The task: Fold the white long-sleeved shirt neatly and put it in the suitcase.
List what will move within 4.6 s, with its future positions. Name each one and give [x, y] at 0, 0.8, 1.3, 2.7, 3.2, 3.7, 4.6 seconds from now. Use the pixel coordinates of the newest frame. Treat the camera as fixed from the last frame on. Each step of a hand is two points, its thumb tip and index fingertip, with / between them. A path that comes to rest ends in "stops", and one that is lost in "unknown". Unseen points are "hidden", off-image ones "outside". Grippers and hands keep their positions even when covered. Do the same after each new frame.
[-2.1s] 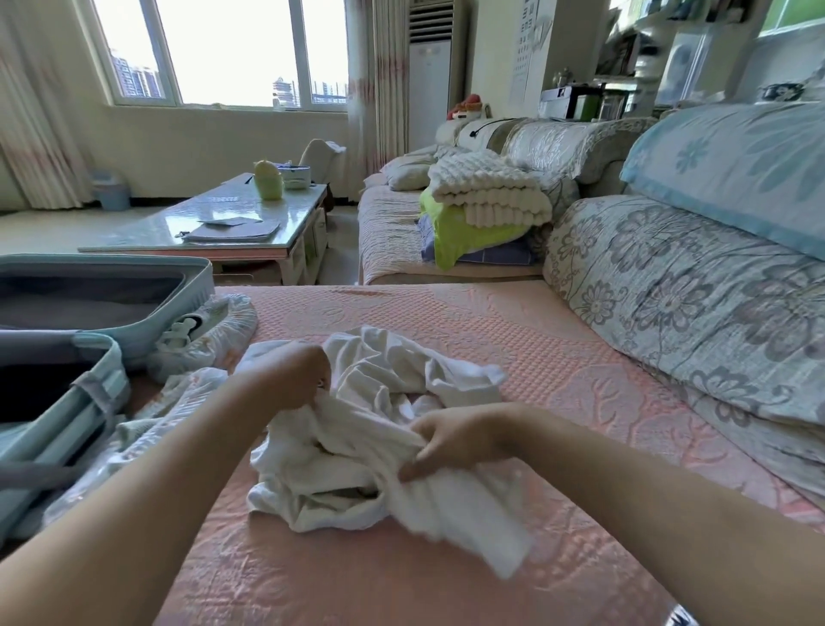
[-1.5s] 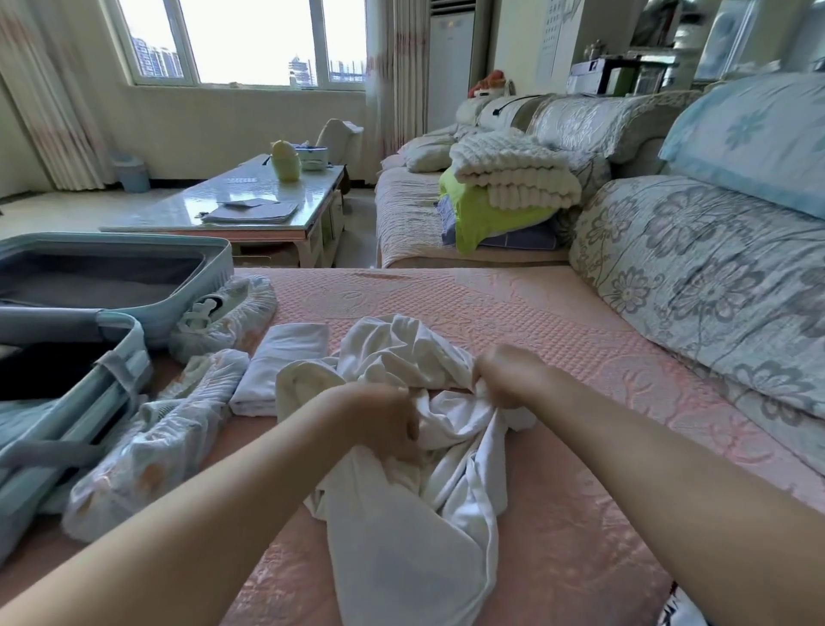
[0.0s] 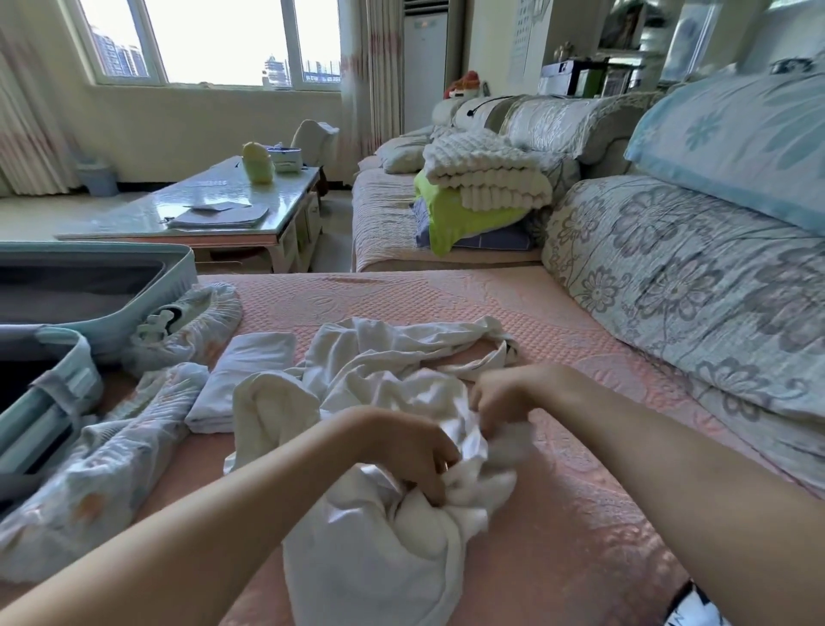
white long-sleeved shirt: [380, 471] [397, 453] [428, 441] [409, 419] [424, 406] [456, 400] [437, 372]
left hand: [433, 501]/[442, 494] [373, 399]/[383, 370] [407, 364]/[424, 351] [347, 308]/[356, 312] [378, 325]/[383, 290] [514, 323]/[516, 313] [546, 374]/[536, 342]
right hand: [491, 432]/[494, 429] [399, 381]/[379, 366] [520, 357]/[519, 341] [469, 306]/[472, 307] [485, 305]/[465, 289] [552, 338]/[562, 309] [589, 354]/[558, 319]

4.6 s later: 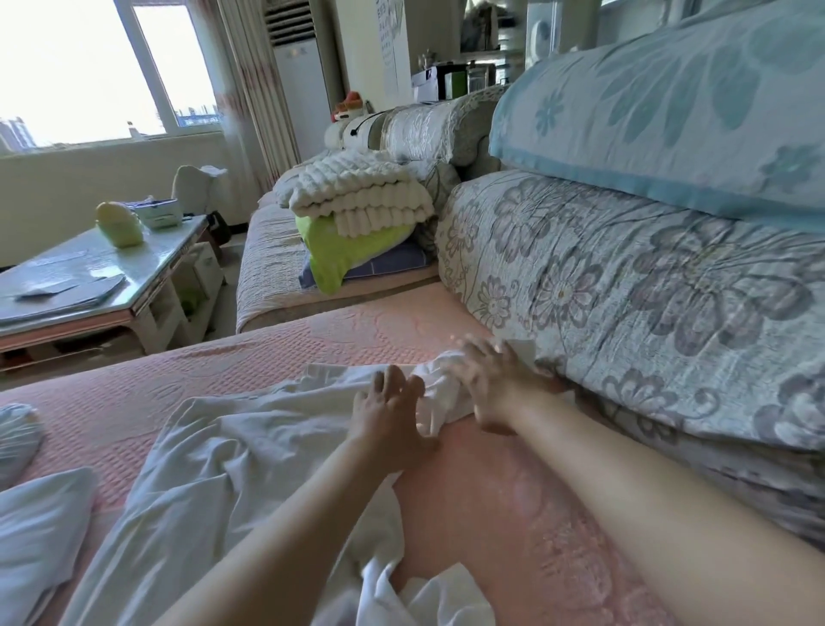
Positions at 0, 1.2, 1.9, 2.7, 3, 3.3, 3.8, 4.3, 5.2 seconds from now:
white long-sleeved shirt: [297, 471] [336, 490] [281, 539] [277, 582] [295, 576] [277, 592] [261, 596] [262, 567] [266, 540]
left hand: [436, 434]/[420, 394] [298, 402]/[324, 382] [108, 506]/[143, 475] [152, 498]/[160, 502] outside [160, 571]/[161, 586] outside/[29, 488] [55, 513]/[100, 484] [100, 459]/[129, 441]
right hand: [484, 394]/[443, 357] [402, 370]/[367, 364] [126, 533]/[152, 503] [236, 513]/[197, 500] [302, 491]/[291, 494] [193, 543]/[216, 505] [227, 422]/[225, 417] [223, 479]/[196, 479] [260, 422]/[249, 413]

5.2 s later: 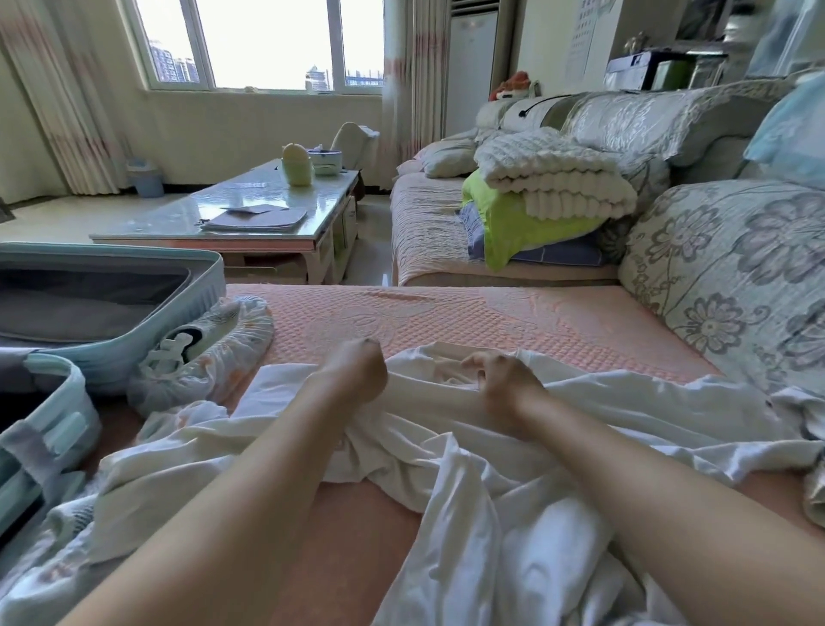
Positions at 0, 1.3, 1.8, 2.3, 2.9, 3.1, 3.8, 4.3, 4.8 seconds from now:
white long-sleeved shirt: [477, 484] [501, 442] [510, 434] [513, 426] [531, 430] [528, 419] [559, 505] [554, 519] [571, 533]
left hand: [359, 363]/[369, 355] [430, 300]/[429, 306] [421, 304]/[423, 307] [483, 330]/[479, 300] [631, 403]/[614, 375] [620, 433]/[600, 397] outside/[631, 618] [530, 579]/[541, 515] [611, 531]/[624, 529]
right hand: [479, 374]/[463, 363] [555, 329]/[560, 337] [568, 315]/[568, 326] [589, 333]/[580, 314] [715, 382]/[689, 388] [707, 409]/[666, 397] outside/[675, 550] [731, 566]/[688, 508] [708, 514]/[680, 512]

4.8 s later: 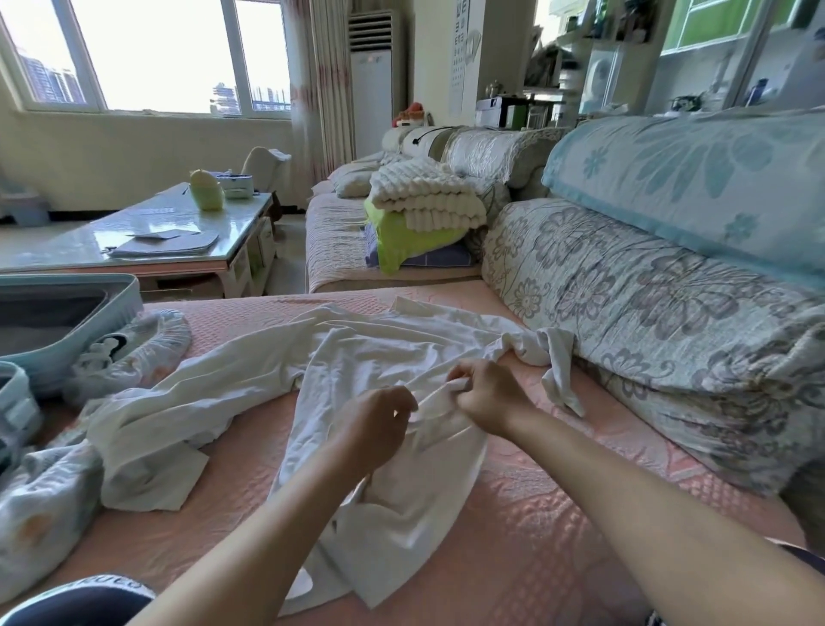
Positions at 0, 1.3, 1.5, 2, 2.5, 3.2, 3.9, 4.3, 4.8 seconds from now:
white long-sleeved shirt: [387, 413] [431, 427] [426, 423] [389, 426] [377, 450] [388, 456] [435, 473] [392, 450] [381, 410]
left hand: [409, 408]/[418, 407] [441, 589]/[470, 511] [366, 560]/[410, 498] [231, 503]/[247, 512] outside/[342, 606] [406, 585]/[400, 540] [455, 488]/[471, 493] [280, 402]/[289, 384] [183, 370]/[205, 369]
right hand: [459, 390]/[446, 392] [557, 478]/[550, 477] [458, 553]/[450, 503] [371, 451]/[379, 455] [412, 598]/[386, 534] [469, 541]/[440, 521] [524, 470]/[528, 483] [362, 414]/[349, 415] [234, 385]/[236, 380]

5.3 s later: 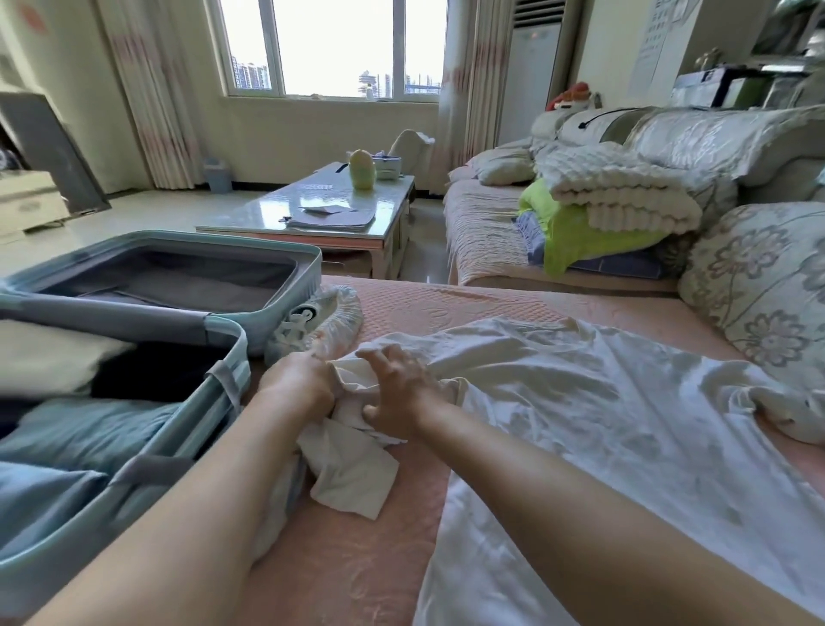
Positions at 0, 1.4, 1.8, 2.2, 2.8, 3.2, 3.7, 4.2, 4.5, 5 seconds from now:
white long-sleeved shirt: [606, 452] [595, 460] [591, 465] [583, 447] [553, 430] [578, 445] [604, 455] [626, 463] [620, 461] [600, 444]
left hand: [330, 389]/[323, 361] [497, 392]/[510, 378] [503, 419]/[491, 406] [476, 415]/[486, 408] [432, 391]/[437, 393] [479, 421]/[482, 390] [530, 413]/[549, 419] [578, 386]/[598, 392] [589, 373]/[588, 371] [593, 372]/[580, 353]
right hand: [366, 407]/[359, 351] [670, 374]/[675, 358] [550, 425]/[527, 409] [484, 346]/[472, 341] [448, 327]/[448, 322] [528, 389]/[510, 372] [687, 372]/[678, 369] [724, 405]/[683, 378] [725, 402]/[701, 389] [661, 390]/[647, 378]

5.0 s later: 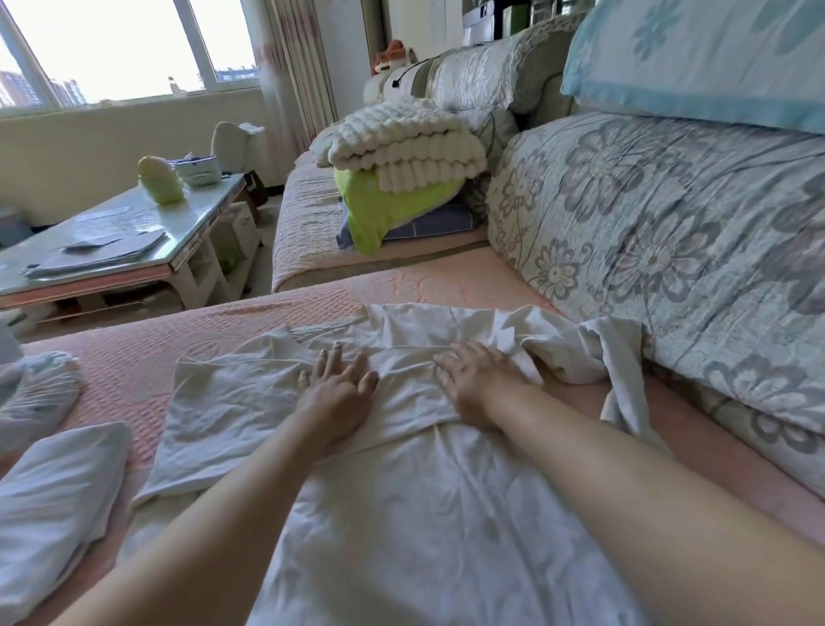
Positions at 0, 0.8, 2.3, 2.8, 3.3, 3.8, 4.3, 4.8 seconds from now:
white long-sleeved shirt: [393, 458] [389, 483] [359, 472] [358, 473] [331, 479] [337, 465] [328, 478] [329, 481]
left hand: [372, 373]/[364, 350] [690, 407]/[611, 337] [244, 367]/[241, 368] [244, 455]/[278, 412] [180, 407]/[211, 411] [175, 367]/[198, 343] [240, 454]/[259, 410] [182, 461]/[202, 478]
right hand: [440, 372]/[435, 358] [633, 330]/[667, 354] [468, 352]/[457, 345] [436, 384]/[424, 383] [367, 344]/[369, 374] [392, 307]/[390, 312] [372, 435]/[364, 389] [379, 389]/[406, 407]

